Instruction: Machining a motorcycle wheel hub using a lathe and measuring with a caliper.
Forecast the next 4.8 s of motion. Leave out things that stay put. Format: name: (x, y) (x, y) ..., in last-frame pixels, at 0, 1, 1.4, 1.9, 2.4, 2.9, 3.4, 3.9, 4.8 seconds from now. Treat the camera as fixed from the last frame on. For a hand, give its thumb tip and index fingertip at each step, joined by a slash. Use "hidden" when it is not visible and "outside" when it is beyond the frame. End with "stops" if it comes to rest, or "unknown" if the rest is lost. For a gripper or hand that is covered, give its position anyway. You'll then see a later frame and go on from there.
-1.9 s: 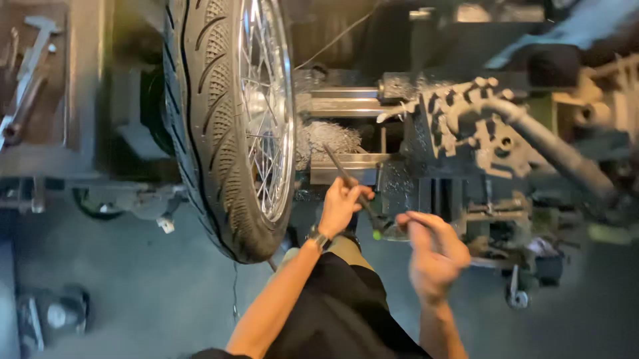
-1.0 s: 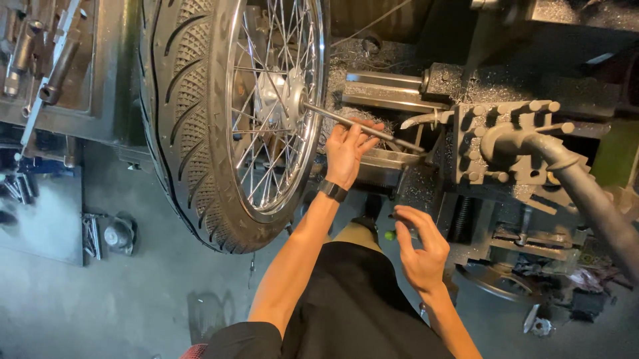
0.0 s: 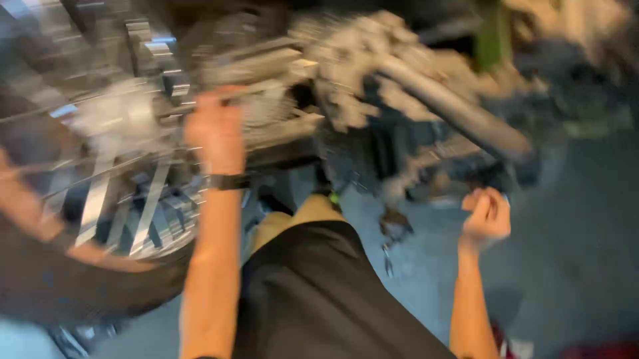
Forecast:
spoked motorcycle wheel with tire: (105, 135) (105, 135) (105, 135) (105, 135) (105, 135) (105, 135) (2, 181) (86, 134) outside
long steel rod: (220, 103) (214, 109) (214, 109) (177, 114) (183, 111) (186, 141) (221, 172) (204, 202) (184, 179)
left hand: (214, 100)/(221, 98) (242, 228)/(245, 223) (214, 133)/(216, 120) (181, 109)/(191, 104) (193, 100)/(209, 102) (230, 138)/(230, 130) (13, 255)/outside (233, 245)/(217, 246) (170, 133)/(179, 126)
right hand: (485, 196)/(485, 189) (481, 226)/(483, 233) (381, 228)/(374, 232) (180, 52)/(178, 38) (149, 73)/(155, 62) (203, 128)/(203, 111) (257, 180)/(250, 155) (236, 168)/(224, 157) (247, 158)/(245, 137)

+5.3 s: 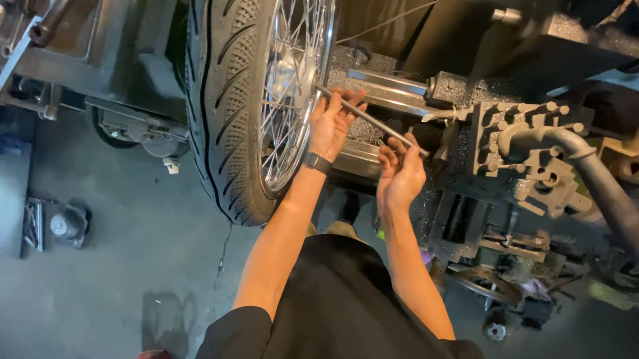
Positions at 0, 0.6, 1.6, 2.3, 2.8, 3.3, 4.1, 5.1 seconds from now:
long steel rod: (371, 121) (372, 117) (319, 269) (243, 236) (196, 230) (158, 219) (179, 191) (222, 218)
dark steel chuck key: (53, 18) (53, 18) (53, 18) (53, 18) (137, 4) (21, 9) (104, 184) (213, 237)
small metal bushing: hidden hidden (418, 230) (147, 27) hidden hidden (54, 22) hidden
left hand: (335, 94)/(341, 92) (335, 96)/(339, 95) (361, 266)/(353, 264) (247, 253)/(249, 252) (195, 243)/(200, 236) (149, 217)/(156, 201) (174, 194)/(179, 169) (221, 232)/(208, 215)
right hand: (418, 148)/(408, 134) (405, 131)/(398, 134) (405, 237)/(406, 216) (143, 61)/(148, 25) (161, 12)/(158, 9) (77, 30)/(47, 5) (155, 182)/(130, 140) (245, 248)/(240, 234)

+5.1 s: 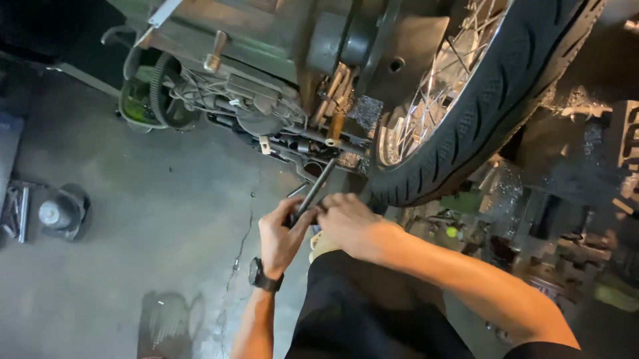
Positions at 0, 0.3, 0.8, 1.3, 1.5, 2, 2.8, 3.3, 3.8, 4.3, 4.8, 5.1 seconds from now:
spoked motorcycle wheel with tire: (474, 90) (474, 90) (468, 84) (449, 82) (445, 82) (380, 79) stops
long steel rod: (310, 196) (329, 138) hidden hidden hidden hidden hidden hidden hidden hidden hidden hidden
dark steel chuck key: (318, 211) (340, 143) (344, 137) hidden hidden hidden hidden hidden hidden hidden hidden hidden
large lathe handwheel: hidden hidden hidden hidden hidden hidden (503, 260) (481, 259) (483, 258) (485, 256) (457, 256) (448, 259)
ball-handled cross-slide crank with dial: hidden (508, 266) (508, 266) (508, 266) (508, 266) (532, 266) (558, 266) (516, 264) (486, 263) (447, 263) (485, 260) (458, 262)
lathe carriage with tool post: (583, 180) (583, 180) (583, 180) (583, 180) (583, 180) (583, 180) (583, 180) (527, 140) (546, 158) (568, 177) (515, 160) (491, 156)
left hand: (312, 210)/(297, 192) (338, 151)/(332, 155) (352, 142)/(345, 139) (253, 136)/(262, 138) (249, 141)/(260, 145) (296, 174)/(309, 184) (488, 273)/(473, 263) (473, 274)/(459, 268) (464, 275)/(454, 272) (442, 276)/(438, 273) (508, 283)/(501, 271) (527, 295)/(522, 289)
right hand: (335, 227)/(326, 214) (499, 130)/(507, 98) outside unknown

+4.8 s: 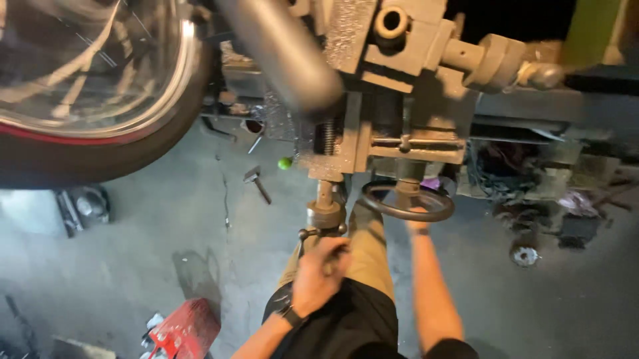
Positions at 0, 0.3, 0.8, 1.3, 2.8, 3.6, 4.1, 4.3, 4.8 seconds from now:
large lathe handwheel: (407, 200) (404, 204) (391, 202) (386, 198) (375, 198) (376, 199) (375, 196) (378, 195) (383, 197)
ball-handled cross-slide crank with dial: (324, 224) (291, 230) stops
lathe carriage with tool post: (364, 75) (340, 77) (281, 64) (295, 54) (282, 73) (283, 74) (278, 75) (280, 73) (291, 70)
left hand: (345, 251)/(339, 236) (368, 264)/(368, 256) (371, 266)/(373, 260) (396, 246)/(387, 241) (366, 188)/(336, 188) (367, 189)/(336, 189) (357, 193)/(340, 185) (370, 213)/(362, 194) (386, 220)/(367, 202)
right hand: (398, 203)/(400, 209) (384, 210)/(383, 216) (383, 258)/(376, 262) (410, 217)/(410, 220) (387, 215)/(408, 199) (380, 215)/(398, 210) (372, 197)/(385, 196) (400, 180)/(406, 179) (414, 184)/(413, 177)

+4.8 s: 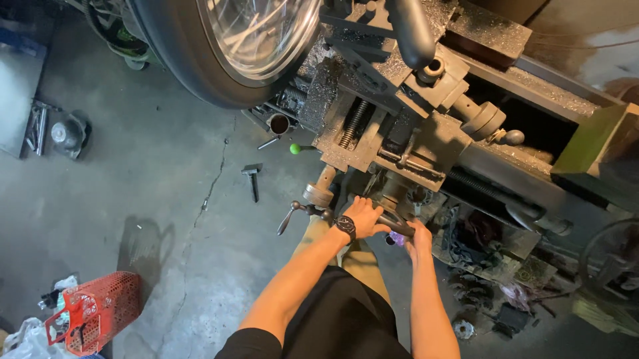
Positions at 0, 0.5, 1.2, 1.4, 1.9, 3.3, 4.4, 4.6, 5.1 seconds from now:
left hand: (389, 231)/(376, 213) (400, 233)/(385, 215) (395, 230)/(392, 217) (388, 223)/(387, 209) (322, 217)/(297, 187) (308, 230)/(309, 227) (309, 224)/(306, 204) (312, 222)/(303, 197) (384, 215)/(351, 199)
right hand: (410, 220)/(410, 216) (414, 217)/(412, 218) (410, 220)/(412, 212) (411, 220)/(413, 212) (408, 219)/(405, 208) (397, 237)/(399, 235) (395, 235)/(399, 233) (393, 233)/(399, 232) (380, 222)/(393, 219)

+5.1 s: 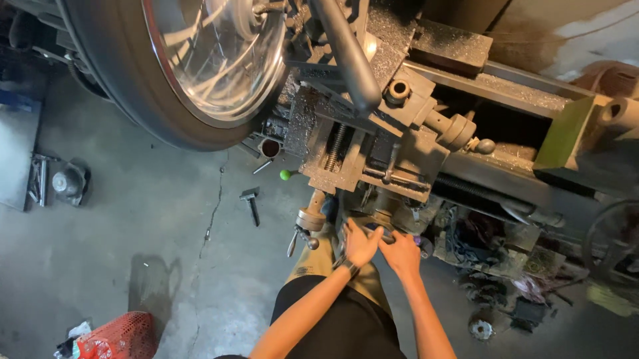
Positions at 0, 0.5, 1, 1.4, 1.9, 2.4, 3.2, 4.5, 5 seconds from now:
lathe carriage with tool post: (363, 95) (371, 102) (372, 109) (373, 108) stops
left hand: (382, 230)/(348, 217) (364, 213)/(348, 211) (360, 210)/(339, 210) (389, 223)/(373, 227) (379, 222)/(377, 227) (373, 218)/(376, 226) (386, 220)/(384, 220) (368, 216)/(372, 221) (384, 221)/(382, 227)
right hand: (378, 238)/(392, 233) (397, 242)/(402, 231) (391, 240)/(400, 240) (385, 237)/(396, 237) (379, 236)/(394, 233) (399, 242)/(403, 236) (387, 236)/(395, 233) (395, 243)/(404, 243) (387, 238)/(402, 237)

